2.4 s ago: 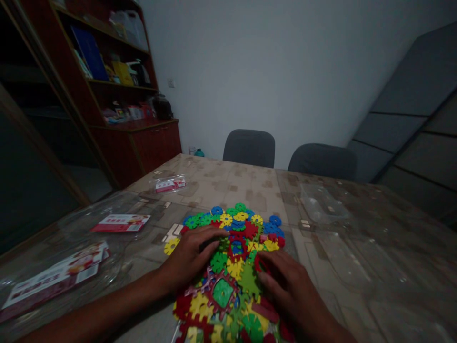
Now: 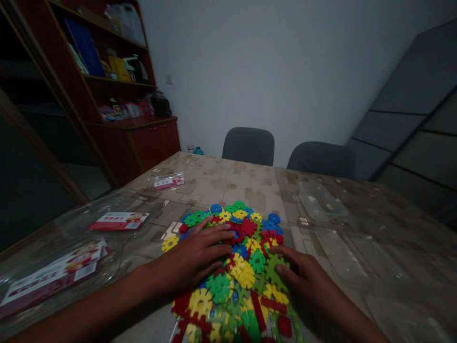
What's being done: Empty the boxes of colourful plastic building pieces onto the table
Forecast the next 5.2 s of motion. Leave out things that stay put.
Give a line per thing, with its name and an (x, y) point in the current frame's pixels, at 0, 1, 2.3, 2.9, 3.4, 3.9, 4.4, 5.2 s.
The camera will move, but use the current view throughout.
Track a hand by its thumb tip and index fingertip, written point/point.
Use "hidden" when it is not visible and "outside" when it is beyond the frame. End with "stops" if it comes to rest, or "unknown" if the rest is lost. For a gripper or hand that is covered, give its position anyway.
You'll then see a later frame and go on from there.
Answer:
yellow plastic gear disc: (244, 273) (244, 273) (244, 273) (244, 273) (242, 266) (255, 258) (302, 249) hidden
right hand: (278, 263)/(267, 251) (267, 290)/(256, 254) (267, 273)/(257, 258) (256, 277)/(247, 252) (249, 274)/(242, 264) (260, 261)/(255, 266) (300, 271)/(301, 284) (255, 287)/(247, 264)

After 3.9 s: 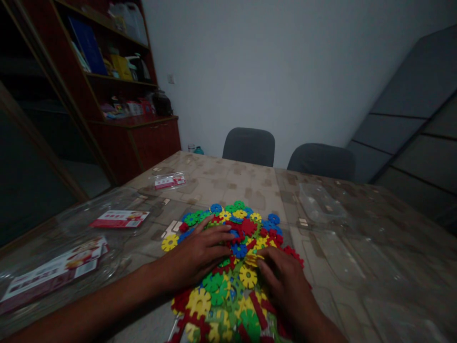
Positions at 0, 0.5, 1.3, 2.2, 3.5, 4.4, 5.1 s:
yellow plastic gear disc: (254, 257) (301, 249) hidden hidden hidden (355, 239) (330, 242)
right hand: (259, 260)/(254, 265) (299, 271)/(299, 283) (253, 286)/(246, 263) (255, 273)/(248, 263) (258, 272)/(257, 276) (347, 231)/(341, 233) (341, 232)/(333, 230)

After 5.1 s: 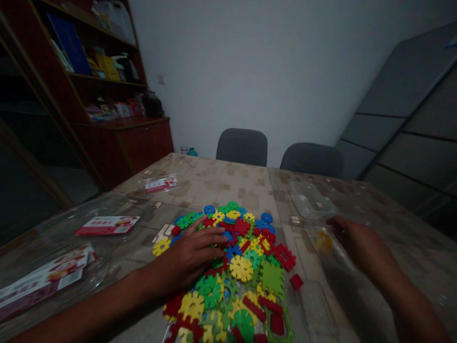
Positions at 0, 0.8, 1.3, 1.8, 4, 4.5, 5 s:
yellow plastic gear disc: (241, 269) (245, 258) (252, 257) (258, 257) (320, 246) stops
yellow plastic gear disc: hidden (248, 281) (249, 283) hidden (332, 265) stops
yellow plastic gear disc: hidden hidden hidden hidden (201, 308) (204, 301) (212, 286)
left hand: (212, 258)/(227, 257) (216, 261)/(228, 261) (207, 296)/(234, 268) (210, 298)/(233, 283) (190, 316)/(207, 304) (198, 304)/(206, 297) unknown
right hand: (330, 228)/(323, 226) (252, 262)/(253, 272) (256, 294)/(248, 277) (260, 265)/(254, 260) (278, 289)/(272, 297) unknown

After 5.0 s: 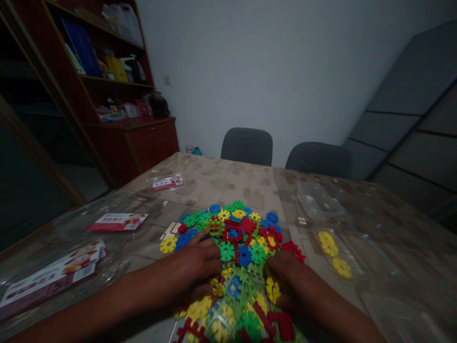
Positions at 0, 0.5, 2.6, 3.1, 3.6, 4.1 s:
yellow plastic gear disc: (273, 289) (250, 281) (341, 254) stops
yellow plastic gear disc: (218, 285) (225, 272) (340, 248) stops
yellow plastic gear disc: hidden hidden (207, 295) (211, 293) (217, 269) (226, 258)
right hand: (291, 300)/(271, 284) (251, 291)/(253, 287) (270, 253)/(261, 247) (250, 285)/(241, 278) (249, 339)/(240, 293) (248, 330)/(241, 289)

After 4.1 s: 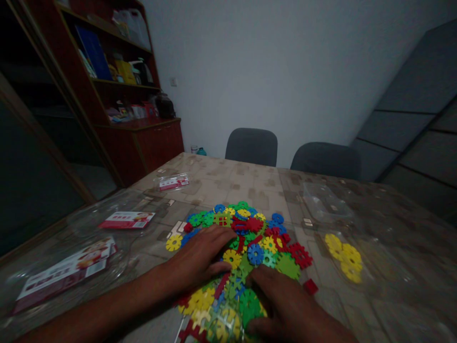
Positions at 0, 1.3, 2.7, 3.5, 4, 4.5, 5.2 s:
yellow plastic gear disc: (231, 258) (224, 261) (224, 262) (224, 259) (224, 258) stops
yellow plastic gear disc: hidden (257, 306) (258, 302) (258, 301) (259, 298) (260, 291) (265, 291)
left hand: (232, 270)/(240, 239) (230, 263)/(240, 256) (232, 272)/(238, 255) (232, 269)/(238, 255) (230, 265)/(237, 255) (230, 261)/(239, 258) (222, 256)/(238, 243)
right hand: (254, 331)/(247, 290) (263, 330)/(257, 296) (267, 320)/(257, 298) (268, 320)/(258, 296) (267, 318)/(257, 290) (273, 302)/(261, 295) (278, 302)/(260, 293)

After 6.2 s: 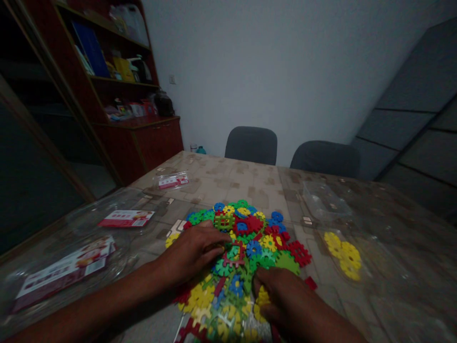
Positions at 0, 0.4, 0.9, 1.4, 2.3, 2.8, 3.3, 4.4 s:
yellow plastic gear disc: (228, 261) (234, 272) (265, 255) (345, 241) (342, 252) stops
yellow plastic gear disc: (263, 298) (261, 273) (273, 256) (351, 241) (348, 255) stops
left hand: (223, 251)/(234, 247) (231, 267)/(243, 251) (233, 275)/(249, 260) (229, 260)/(239, 262) unknown
right hand: (275, 314)/(260, 300) (258, 279)/(249, 270) (278, 258)/(268, 250) (352, 232)/(347, 231) (279, 257)/(273, 262) (286, 258)/(277, 250) (287, 281)/(275, 255) (295, 263)/(282, 250)

